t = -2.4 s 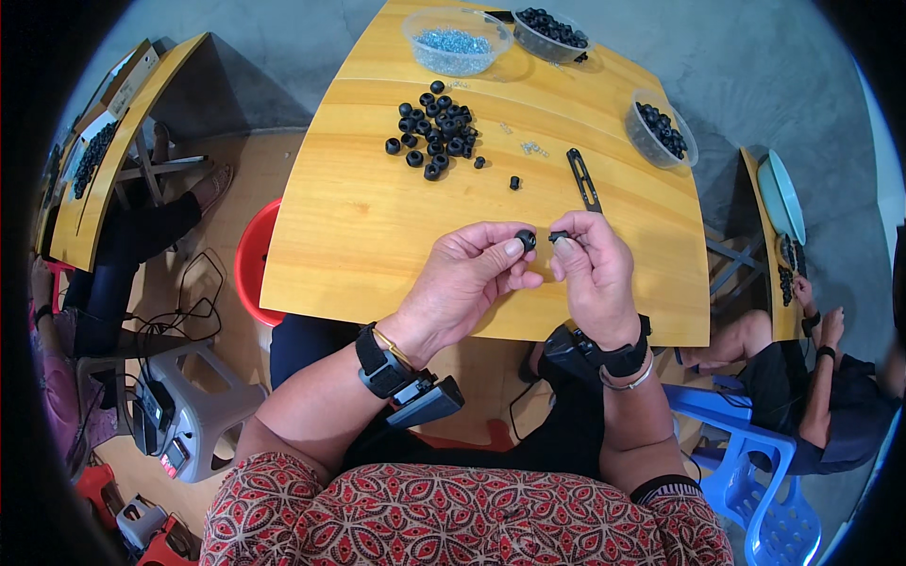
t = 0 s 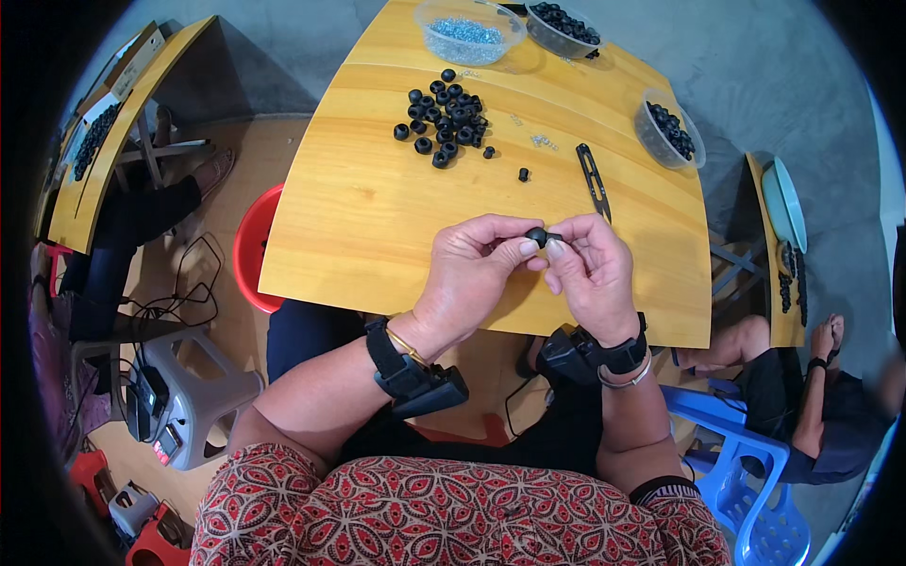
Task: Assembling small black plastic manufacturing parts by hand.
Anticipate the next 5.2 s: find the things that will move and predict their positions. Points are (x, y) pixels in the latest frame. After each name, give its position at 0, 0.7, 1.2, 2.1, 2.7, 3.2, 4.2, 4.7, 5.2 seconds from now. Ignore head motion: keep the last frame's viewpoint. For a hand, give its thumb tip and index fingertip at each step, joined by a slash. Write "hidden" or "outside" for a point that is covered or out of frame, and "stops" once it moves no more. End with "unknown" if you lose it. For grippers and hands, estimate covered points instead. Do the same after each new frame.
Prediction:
round black plastic shell: (537, 238) (534, 239) (539, 243) (541, 248) (537, 240) (539, 244) (549, 269) (548, 264) (545, 256)
small black plastic plunger: (553, 238) (550, 246) (554, 249) (554, 253) (547, 247) (550, 255) (558, 278) (557, 276) hidden
left hand: (528, 246)/(539, 228) (525, 246)/(539, 228) (532, 247)/(541, 239) (532, 254)/(542, 240) (532, 251)/(541, 233) (534, 259)/(545, 229) (543, 272)/(508, 185) (543, 271)/(501, 181) (542, 265)/(501, 186)
right hand: (548, 247)/(552, 239) (549, 256)/(545, 244) (558, 251)/(558, 248) (557, 252)/(557, 253) (554, 247)/(556, 253) (570, 255)/(561, 248) (551, 294)/(530, 252) (553, 293)/(534, 240) (543, 280)/(529, 241)

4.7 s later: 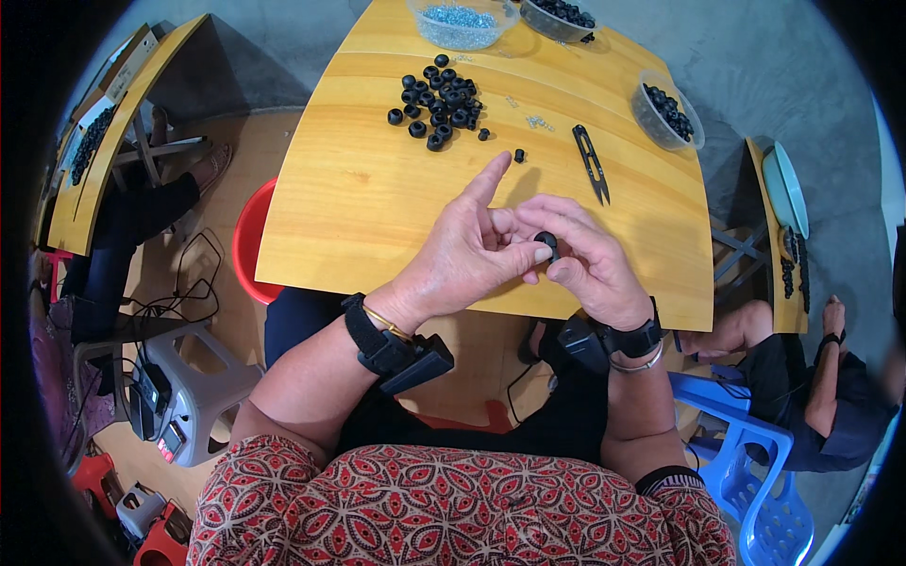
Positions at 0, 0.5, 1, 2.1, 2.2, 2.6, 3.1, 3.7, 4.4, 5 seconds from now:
round black plastic shell: (545, 243) (542, 235) (566, 224) (553, 241) (549, 247) (563, 249) (546, 239) (558, 260) (555, 267) (574, 257)
left hand: (540, 250)/(497, 162) (539, 243)/(496, 168) (533, 259)/(515, 165) (579, 291)/(575, 210) (574, 282)/(572, 207) (546, 240)/(564, 263) (539, 232)/(548, 269) (576, 350)/(567, 198) (604, 316)/(593, 249) (559, 250)/(575, 274)
right hand: (551, 271)/(530, 218) (540, 258)/(526, 220) (570, 252)/(547, 215) (545, 262)/(541, 234) (541, 266)/(541, 239) (550, 271)/(547, 229) (531, 264)/(531, 224) (543, 285)/(540, 247) (528, 293)/(532, 256) (553, 284)/(555, 232)

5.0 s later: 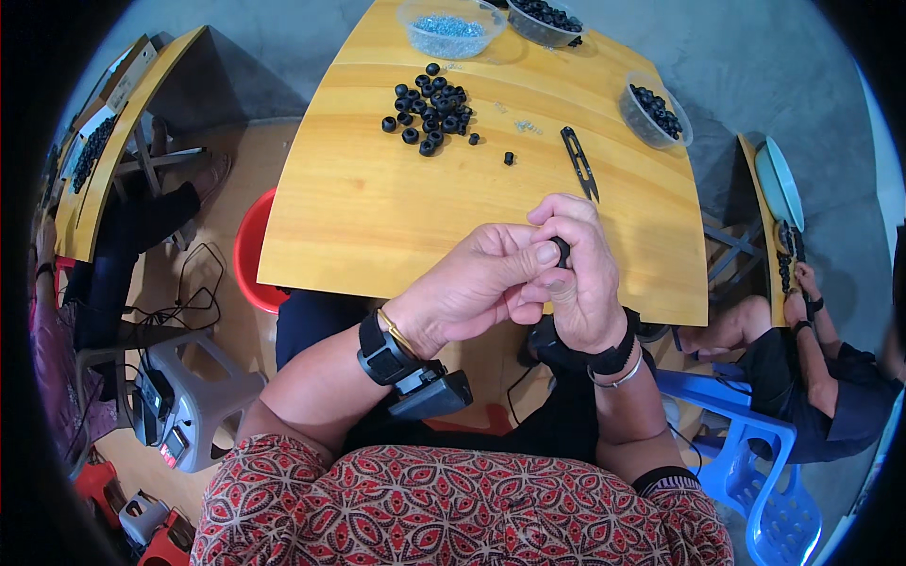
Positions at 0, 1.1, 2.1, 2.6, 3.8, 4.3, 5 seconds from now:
round black plastic shell: (559, 250) (570, 270) (586, 245) (576, 245) (563, 234) (548, 225) (541, 215)
small black plastic plunger: hidden hidden hidden hidden hidden (556, 226) (577, 215)
left hand: (545, 244)/(562, 267) (614, 345)/(588, 274) (593, 260)/(578, 207) (566, 238)/(580, 256) (546, 216)/(556, 246) (533, 210)/(552, 225) (531, 209)/(553, 215)
right hand: (540, 276)/(541, 228) (543, 294)/(545, 256) (561, 267)/(564, 235) (571, 274)/(555, 222) (571, 238)/(545, 213) (560, 225)/(560, 212) (586, 216)/(580, 208)

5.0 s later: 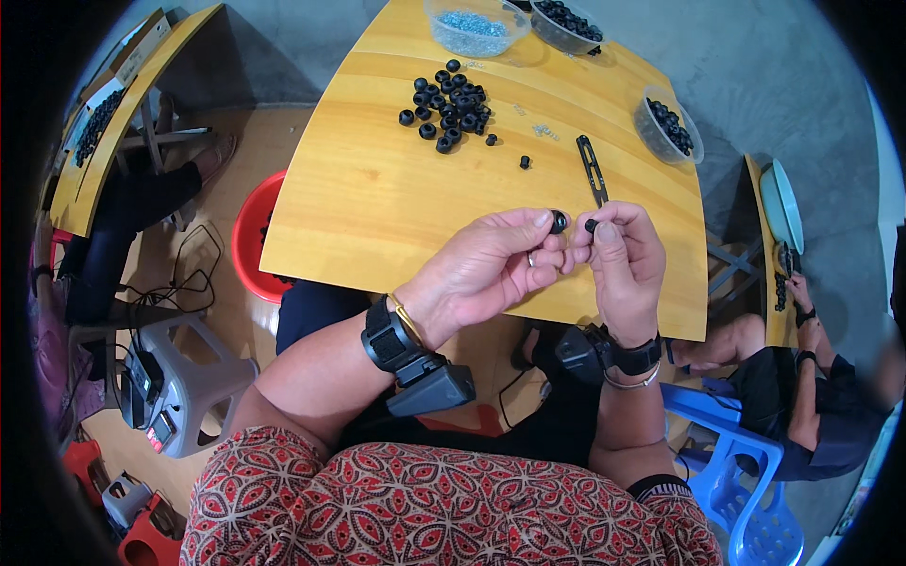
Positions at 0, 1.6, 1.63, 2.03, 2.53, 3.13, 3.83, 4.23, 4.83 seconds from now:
round black plastic shell: (556, 222) (544, 227) (546, 226) (544, 230) (544, 230) (545, 236) (545, 231) (544, 228) (536, 229)
small black plastic plunger: (592, 225) (559, 230) (561, 229) (558, 229) (555, 233) (555, 239) (553, 235) (554, 229) (542, 240)
left hand: (547, 216)/(568, 223) (540, 234)/(550, 222) (540, 233)/(551, 221) (537, 237)/(546, 227) (533, 229)/(545, 227) (537, 233)/(549, 234) (534, 222)/(546, 244) (531, 218)/(537, 250) (533, 224)/(535, 250)
right hand: (601, 227)/(595, 219) (572, 221)/(562, 229) (572, 221)/(562, 230) (569, 222)/(563, 231) (559, 231)/(561, 234) (563, 234)/(564, 245) (558, 233)/(533, 216) (553, 236)/(533, 219) (543, 242)/(536, 218)

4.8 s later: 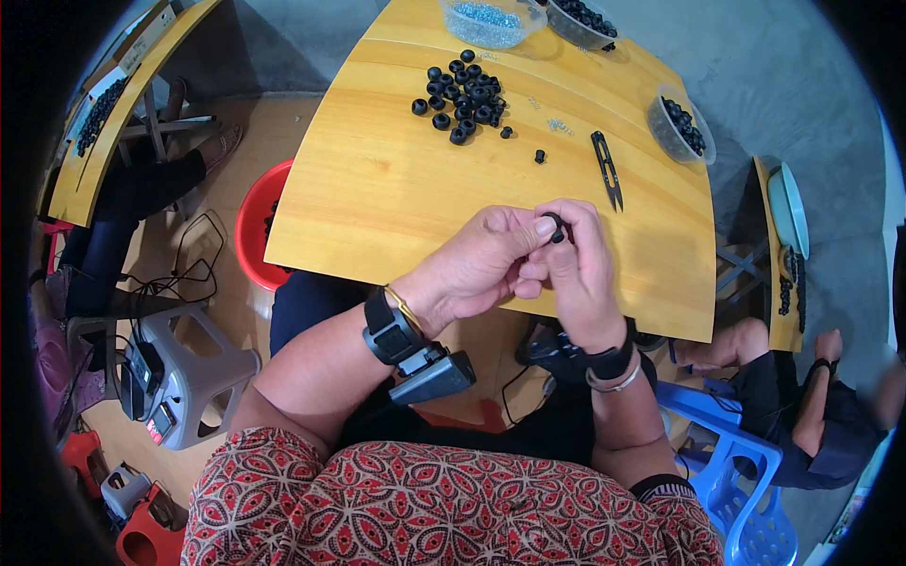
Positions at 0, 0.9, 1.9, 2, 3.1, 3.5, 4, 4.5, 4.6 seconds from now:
round black plastic shell: (552, 225) (575, 254) (603, 475) (603, 472) (581, 415) (556, 364) (560, 333) (578, 288) (577, 279)
small black plastic plunger: (558, 236) hidden hidden hidden hidden (572, 370) (573, 338) (592, 292) (590, 285)
left hand: (549, 219)/(551, 247) (570, 254)/(575, 274) (629, 534)/(626, 475) (631, 533)/(627, 475) (560, 402)/(574, 410) (530, 372)/(544, 364) (537, 335)/(551, 342) (554, 282)/(565, 298) (555, 274)/(563, 290)
right hand: (559, 238)/(552, 214) (575, 283)/(560, 232) (576, 487)/(581, 462) (578, 483)/(583, 460) (610, 453)/(561, 376) (587, 378)/(576, 354) (567, 343)/(576, 336) (590, 298)/(596, 291) (593, 294)/(595, 284)

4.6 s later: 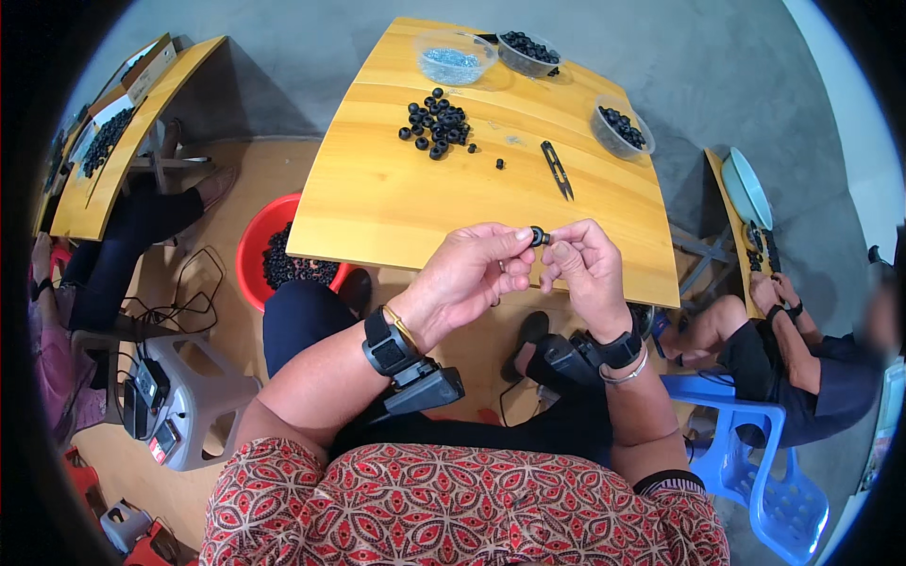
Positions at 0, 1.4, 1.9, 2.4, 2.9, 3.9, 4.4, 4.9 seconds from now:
round black plastic shell: (436, 153) (436, 153) (436, 153) (438, 150) (465, 169) (497, 220) (494, 215) (480, 205)
small black plastic plunger: (500, 164) (500, 164) hidden hidden hidden hidden hidden (533, 150)
left hand: (517, 232)/(525, 243) (491, 218)/(510, 227) (486, 219)/(506, 229) (484, 215)/(504, 227) (458, 194)/(487, 199) (487, 223)/(496, 222) (487, 220)/(500, 217) (474, 208)/(495, 204)
right hand: (551, 248)/(552, 242) (525, 159)/(524, 150) (508, 161)/(504, 157) (450, 158)/(446, 148) (480, 188)/(469, 165) (556, 161)/(547, 164) (504, 128)/(509, 127) (518, 159)/(521, 159)

